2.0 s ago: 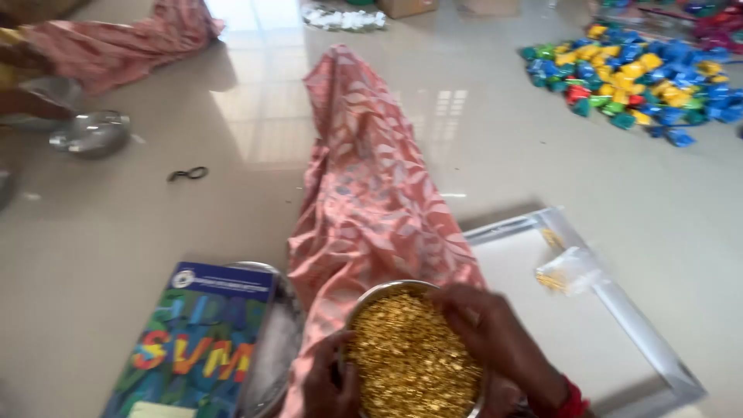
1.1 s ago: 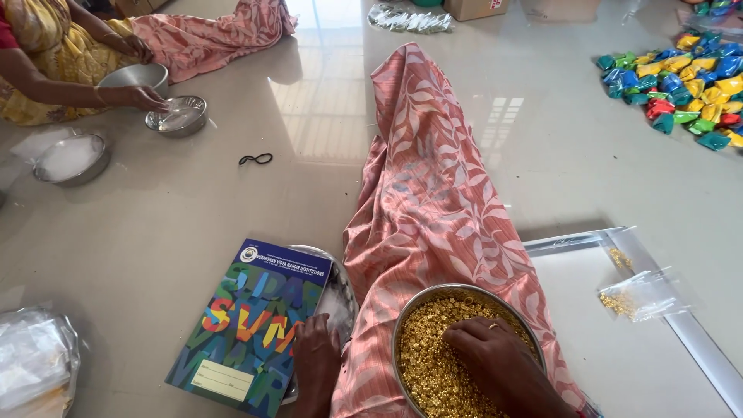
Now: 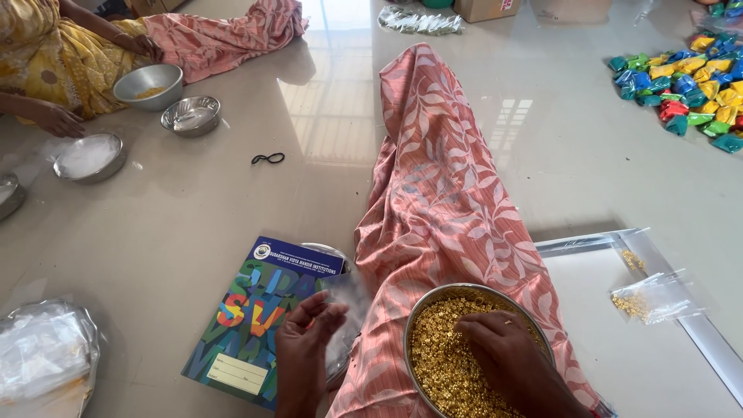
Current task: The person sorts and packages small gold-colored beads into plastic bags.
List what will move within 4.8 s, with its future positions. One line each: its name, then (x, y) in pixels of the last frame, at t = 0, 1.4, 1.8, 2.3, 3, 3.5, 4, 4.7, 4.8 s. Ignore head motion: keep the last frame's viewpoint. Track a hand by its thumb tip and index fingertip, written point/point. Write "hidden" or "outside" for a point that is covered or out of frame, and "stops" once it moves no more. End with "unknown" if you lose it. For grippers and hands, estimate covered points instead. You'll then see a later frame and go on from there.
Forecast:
small clear plastic bag: (342, 304) (441, 325) (440, 333) (441, 352) (439, 350) (457, 337) (460, 336) stops
left hand: (331, 309)/(328, 295) (473, 375)/(415, 294) (452, 356)/(418, 292) (452, 359)/(424, 305) (443, 348)/(442, 326) (450, 333)/(445, 326) (440, 337)/(442, 319) stops
right hand: (472, 351)/(458, 328) (472, 332)/(461, 324) (460, 354)/(459, 337) (457, 358)/(437, 330) (472, 371)/(447, 343) (474, 348)/(458, 325) (505, 318)/(494, 294) (490, 344)/(476, 333) (490, 340)/(478, 326)

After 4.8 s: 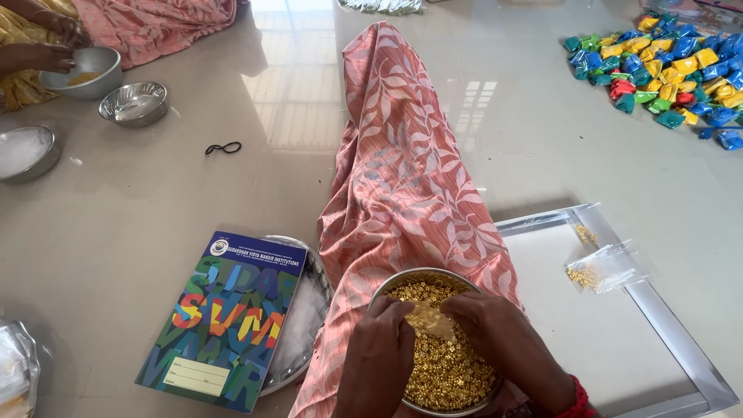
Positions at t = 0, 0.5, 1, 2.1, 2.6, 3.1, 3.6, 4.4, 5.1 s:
left hand: (407, 322)/(411, 308) (416, 326)/(418, 315) (423, 334)/(421, 324) (415, 332)/(417, 316) (419, 334)/(421, 316) (418, 336)/(422, 319) (408, 330)/(410, 315) (410, 335)/(415, 319) (411, 336)/(416, 318)
right hand: (457, 321)/(446, 308) (474, 311)/(462, 292) (453, 332)/(441, 308) (461, 330)/(451, 315) (466, 323)/(455, 303) (460, 327)/(452, 301) (450, 357)/(436, 333) (476, 307)/(467, 301) (481, 311)/(455, 291)

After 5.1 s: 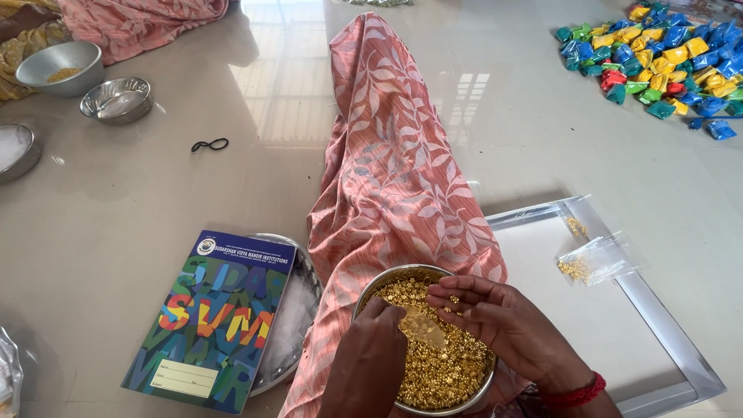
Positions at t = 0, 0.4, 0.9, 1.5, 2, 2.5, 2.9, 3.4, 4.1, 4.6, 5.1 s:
small clear plastic bag: (423, 329) (424, 330) (428, 328) (420, 326) (430, 315) (443, 306) (558, 239) (590, 254) (605, 251) (598, 250) (563, 266)
left hand: (399, 331)/(404, 314) (401, 334)/(406, 316) (406, 334)/(408, 315) (401, 339)/(406, 331) (407, 293)/(404, 276) (428, 312)/(429, 306) (413, 306)/(408, 280) (410, 306)/(408, 281) (412, 309)/(410, 286) (402, 309)/(401, 289) (398, 315)/(400, 299)
right hand: (468, 305)/(443, 286) (456, 311)/(437, 298) (449, 321)/(433, 305) (444, 339)/(421, 313) (462, 321)/(449, 307) (471, 306)/(459, 294) (583, 257)/(582, 234) (588, 269)/(591, 259) (553, 274)/(546, 254) (563, 277)/(554, 259) (544, 271)/(540, 252)

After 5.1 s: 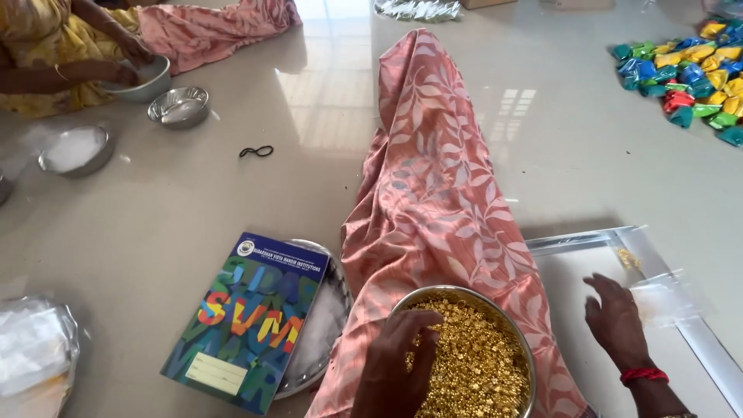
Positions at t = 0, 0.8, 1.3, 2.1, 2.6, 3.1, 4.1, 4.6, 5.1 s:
left hand: (434, 339)/(437, 322) (312, 361)/(298, 338) (306, 360)/(304, 348) (299, 346)/(295, 353) (314, 360)/(300, 351) (317, 354)/(298, 346) (324, 368)/(316, 365) (289, 339)/(292, 342) (292, 318)/(294, 313)
right hand: (590, 301)/(586, 280) (414, 374)/(406, 353) (417, 373)/(409, 356) (421, 378)/(411, 355) (425, 382)/(413, 358) (426, 382)/(412, 359) (430, 380)/(412, 353) (427, 380)/(412, 353) (427, 351)/(418, 326)

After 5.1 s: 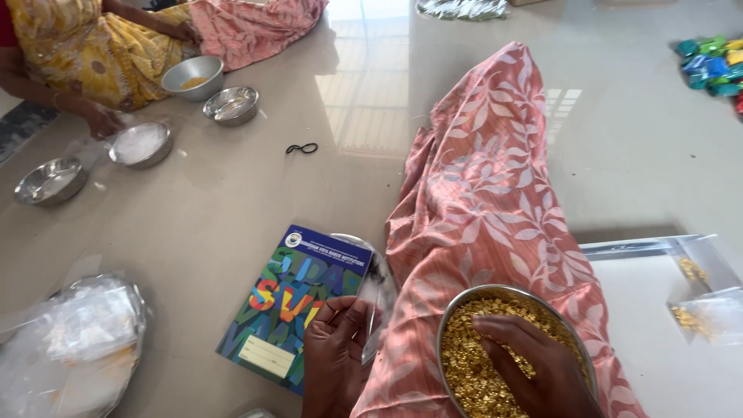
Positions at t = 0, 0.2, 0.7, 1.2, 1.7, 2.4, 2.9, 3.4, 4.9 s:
small clear plastic bag: (374, 311) (417, 314) (435, 322) (447, 319) (470, 310) (469, 317) (480, 318) (472, 325) (463, 337)
left hand: (355, 306)/(356, 301) (391, 303)/(389, 297) (419, 302)/(409, 305) (419, 299)/(425, 300) (446, 317)/(438, 295) (449, 328)/(443, 304) (450, 324)/(440, 307) (454, 328)/(453, 319) (478, 339)/(468, 314)
right hand: (489, 351)/(479, 325) (470, 331)/(458, 284) (472, 338)/(469, 310) (480, 337)/(475, 312) (490, 330)/(490, 313) (491, 336)/(492, 318) (491, 334)/(491, 297) (491, 335)/(487, 308) (480, 368)/(474, 336)

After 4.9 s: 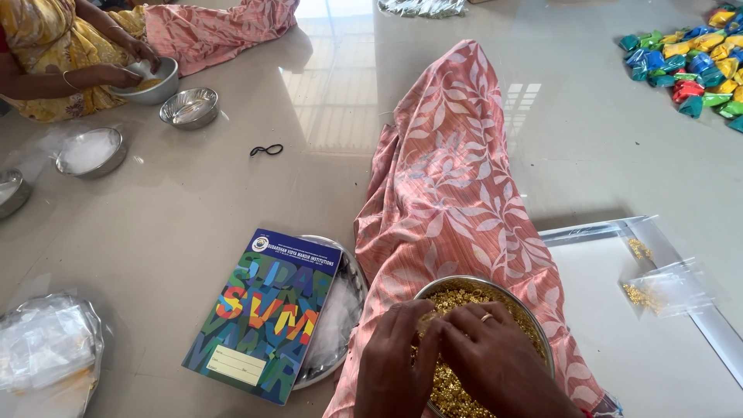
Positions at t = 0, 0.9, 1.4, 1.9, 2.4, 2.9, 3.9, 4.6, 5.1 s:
small clear plastic bag: (427, 326) (437, 335) (441, 339) (448, 341) (446, 343) (441, 341) (442, 342) (453, 337) (447, 337)
left hand: (440, 327)/(430, 304) (419, 331)/(430, 321) (423, 336)/(434, 320) (430, 339)/(439, 320) (437, 345)/(443, 321) (425, 337)/(432, 316) (427, 339)/(435, 317) (439, 343)/(448, 320) (431, 337)/(440, 316)
right hand: (445, 355)/(438, 325) (456, 356)/(441, 328) (467, 337)/(458, 319) (480, 341)/(472, 324) (463, 353)/(461, 325) (467, 360)/(456, 340) (482, 341)/(471, 322) (473, 341)/(466, 314) (487, 335)/(471, 308)

